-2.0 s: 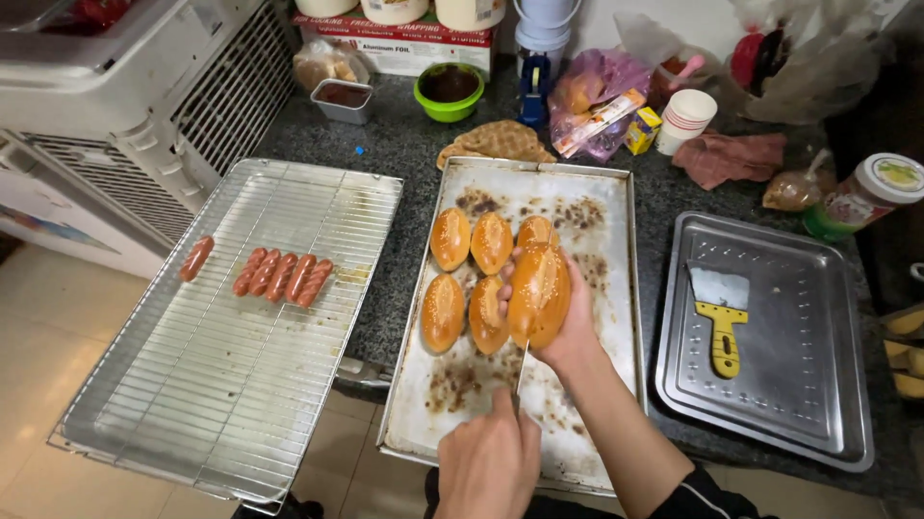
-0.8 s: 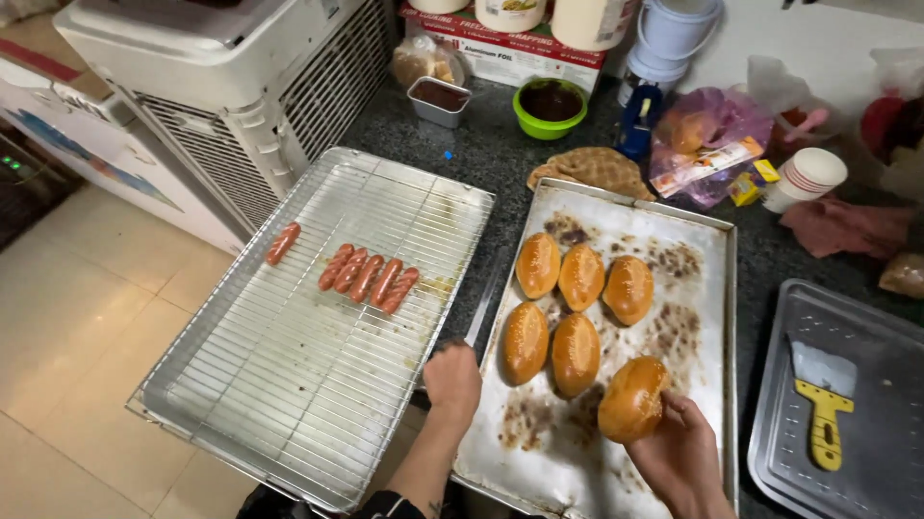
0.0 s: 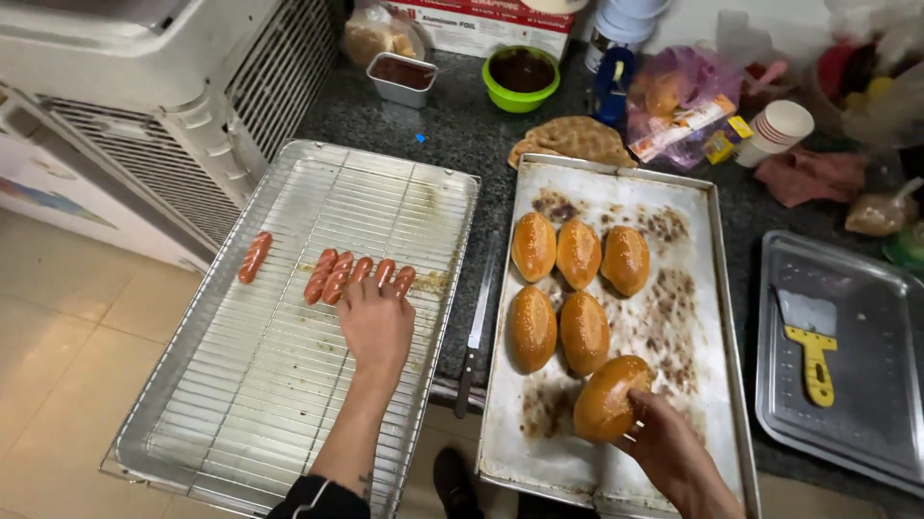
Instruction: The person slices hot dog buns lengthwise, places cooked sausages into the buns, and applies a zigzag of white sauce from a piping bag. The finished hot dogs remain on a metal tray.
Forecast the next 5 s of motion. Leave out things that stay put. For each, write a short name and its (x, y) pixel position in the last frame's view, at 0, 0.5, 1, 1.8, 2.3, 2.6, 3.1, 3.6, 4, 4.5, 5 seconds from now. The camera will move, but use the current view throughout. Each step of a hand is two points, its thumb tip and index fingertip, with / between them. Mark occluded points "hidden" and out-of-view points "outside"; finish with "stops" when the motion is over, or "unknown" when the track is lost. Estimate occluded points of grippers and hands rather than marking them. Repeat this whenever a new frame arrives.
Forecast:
sesame hot dog bun: (612, 399) (628, 388) (693, 422) (708, 410) (681, 386) stops
sesame hot dog bun: (583, 332) (583, 332) (583, 332) (583, 332) (583, 332) (583, 332) (578, 334) (575, 337) (590, 344) (591, 370) (632, 390)
cooked sausage: (401, 284) (616, 384) (695, 414) (706, 407) (686, 383) (692, 378) stops
cooked sausage: (383, 275) (383, 275) (383, 275) (383, 275) (383, 275) (383, 275) (383, 275) (385, 293) (386, 296) (575, 362) (632, 382)
left hand: (395, 298)/(389, 290) (597, 393)/(594, 391) (684, 429)/(665, 422) (659, 397)/(643, 382) (653, 381)/(631, 377) (509, 360)/(499, 352) (376, 294)/(361, 289) (388, 305)/(372, 307) (384, 315)/(370, 316) (564, 378)/(559, 375) (635, 403)/(625, 400)
right hand: (631, 391)/(621, 391) (625, 385)/(615, 373) (679, 417)/(654, 388) (706, 396)/(699, 384) (691, 374)/(682, 360) (681, 334)/(683, 319) (582, 314)/(602, 317) (576, 324)/(597, 321) (593, 336)/(602, 331) (599, 365)/(594, 347) (641, 389)/(626, 364)

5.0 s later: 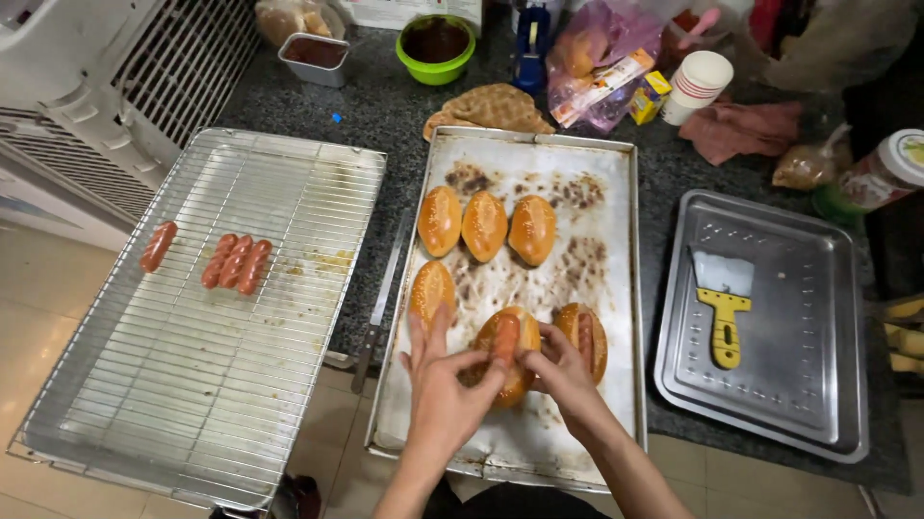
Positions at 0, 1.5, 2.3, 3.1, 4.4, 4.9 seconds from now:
sesame hot dog bun: (432, 294) (432, 294) (428, 302) (411, 322) (448, 332) (462, 333)
cooked sausage: (504, 346) (522, 336) stops
cooked sausage: (254, 267) (254, 267) (266, 262) (402, 315) (443, 326) (462, 330)
left hand: (506, 367)/(502, 365) (460, 351)/(454, 333) (269, 272)/(252, 275) (396, 328)/(402, 325) (414, 339)/(420, 324) (445, 342)/(446, 333)
right hand: (518, 354)/(516, 329) (541, 300)/(547, 287) (429, 285)/(462, 286) (420, 315)/(434, 298) (454, 319)/(475, 304) (475, 318)/(488, 308)

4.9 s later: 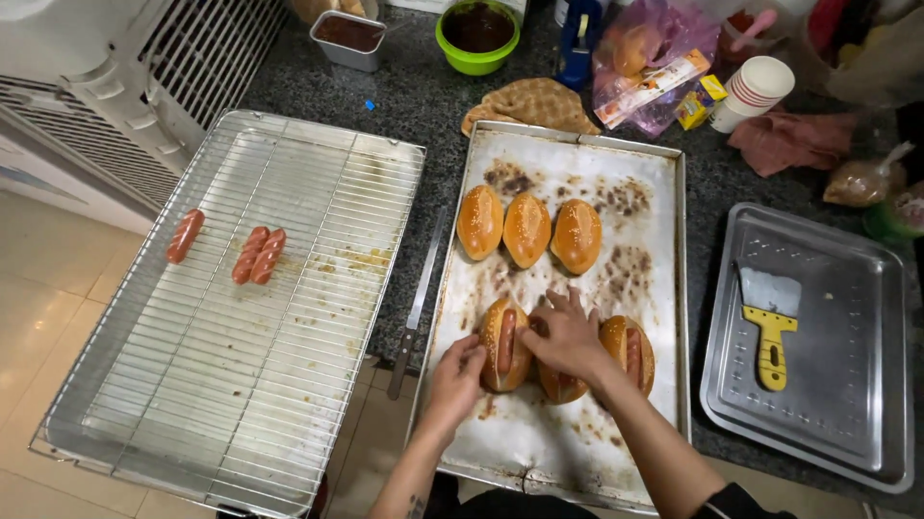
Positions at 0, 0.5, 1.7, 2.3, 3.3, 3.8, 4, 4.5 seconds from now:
sesame hot dog bun: (576, 236) (578, 234) (495, 302) (513, 344) (614, 278) stops
cooked sausage: (269, 255) (269, 255) (437, 291) (511, 337) (613, 271) (623, 267) stops
left hand: (486, 353)/(483, 341) (278, 274)/(275, 272) (430, 311)/(429, 307) (511, 366)/(504, 353) (586, 262)/(577, 260) (612, 262)/(590, 265) (536, 255)/(524, 246) (251, 271)/(232, 268)
right hand: (516, 329)/(526, 317) (591, 219)/(596, 225) (495, 302)/(507, 281) (523, 346)/(519, 315) (623, 260)/(627, 259) (633, 255)/(639, 254) (638, 236)/(643, 246) (535, 206)/(562, 213)

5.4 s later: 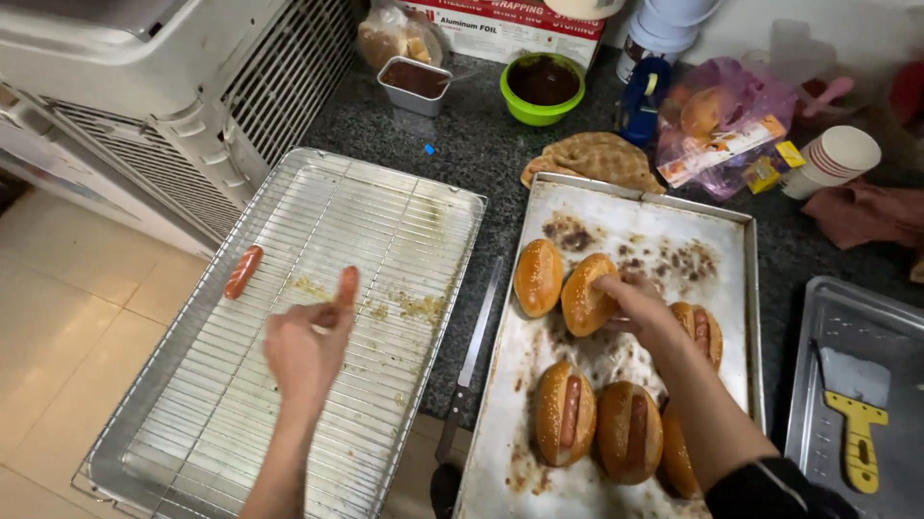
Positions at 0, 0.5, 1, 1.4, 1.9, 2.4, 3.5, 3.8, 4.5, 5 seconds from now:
sesame hot dog bun: (589, 294) (567, 395) (609, 417) (637, 416) (637, 325) stops
sesame hot dog bun: (537, 277) (537, 277) (537, 277) (537, 277) (537, 277) (537, 277) (538, 274) (541, 281) (567, 401) (609, 434)
cooked sausage: (345, 296) (573, 399) (605, 413) (633, 408) (638, 317) stops
cooked sausage: (243, 271) (243, 271) (243, 271) (243, 271) (243, 271) (243, 271) (254, 268) (298, 286) (579, 400) (619, 435)
left hand: (357, 305)/(351, 317) (557, 405)/(563, 398) (608, 432)/(577, 410) (599, 424)/(592, 395) (621, 314)/(607, 313) (576, 314)/(560, 298) (261, 279)/(259, 285) (284, 293)/(310, 298) (574, 406)/(575, 401) (626, 466)/(608, 444)
right hand: (586, 282)/(614, 281) (573, 390)/(569, 359) (611, 421)/(605, 379) (642, 406)/(636, 363) (641, 316)/(652, 305) (646, 281)/(653, 269) (516, 262)/(550, 268) (530, 271)/(563, 268) (583, 397)/(572, 362) (622, 443)/(610, 395)

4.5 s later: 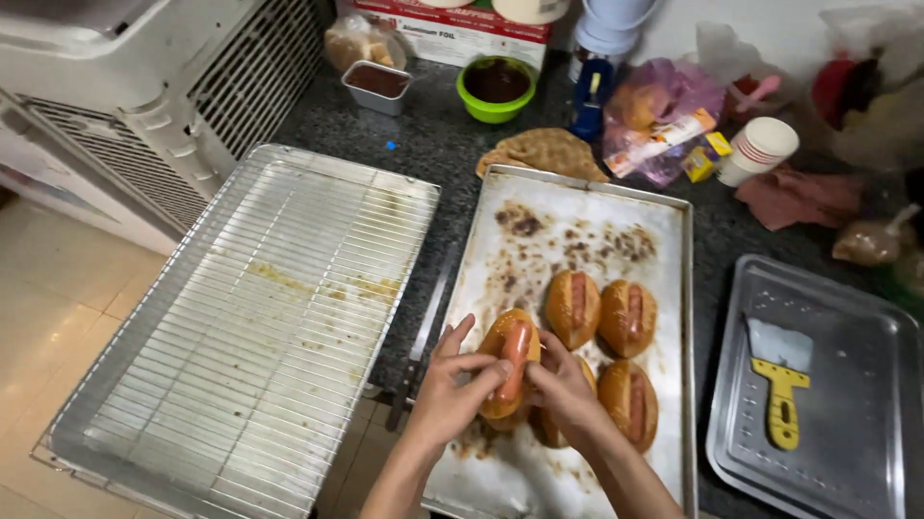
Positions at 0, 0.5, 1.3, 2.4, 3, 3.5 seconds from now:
sesame hot dog bun: (508, 366) (543, 392) (539, 375) (525, 289) stops
cooked sausage: (513, 359) (547, 388) (545, 365) (526, 288) stops
tan checked cloth: (543, 154) (543, 154) (543, 154) (543, 154) (542, 164) (577, 149)
left hand: (507, 364)/(512, 362) (551, 414)/(539, 398) (507, 377)/(497, 348) (502, 231)/(494, 223) (508, 164)/(510, 169) (574, 144)/(567, 128)
right hand: (523, 362)/(517, 332) (553, 398)/(548, 359) (556, 372)/(562, 336) (576, 275)/(588, 259) (778, 409)/(777, 400) (821, 422)/(789, 424)

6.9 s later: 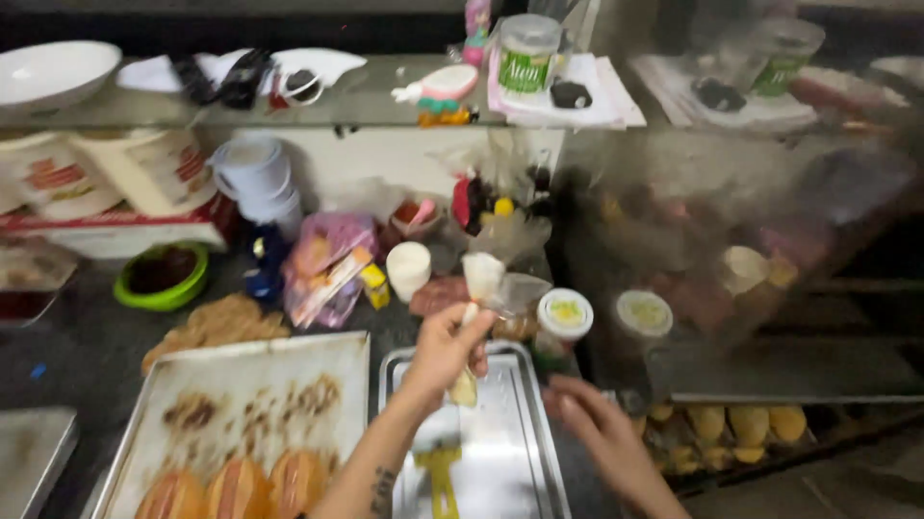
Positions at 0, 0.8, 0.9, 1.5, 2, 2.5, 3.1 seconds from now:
piping bag of white sauce: (471, 324) outside outside outside outside outside outside
left hand: (492, 310)/(486, 328) outside outside outside outside outside outside
right hand: (563, 405)/(551, 385) (507, 517)/outside outside outside outside outside outside

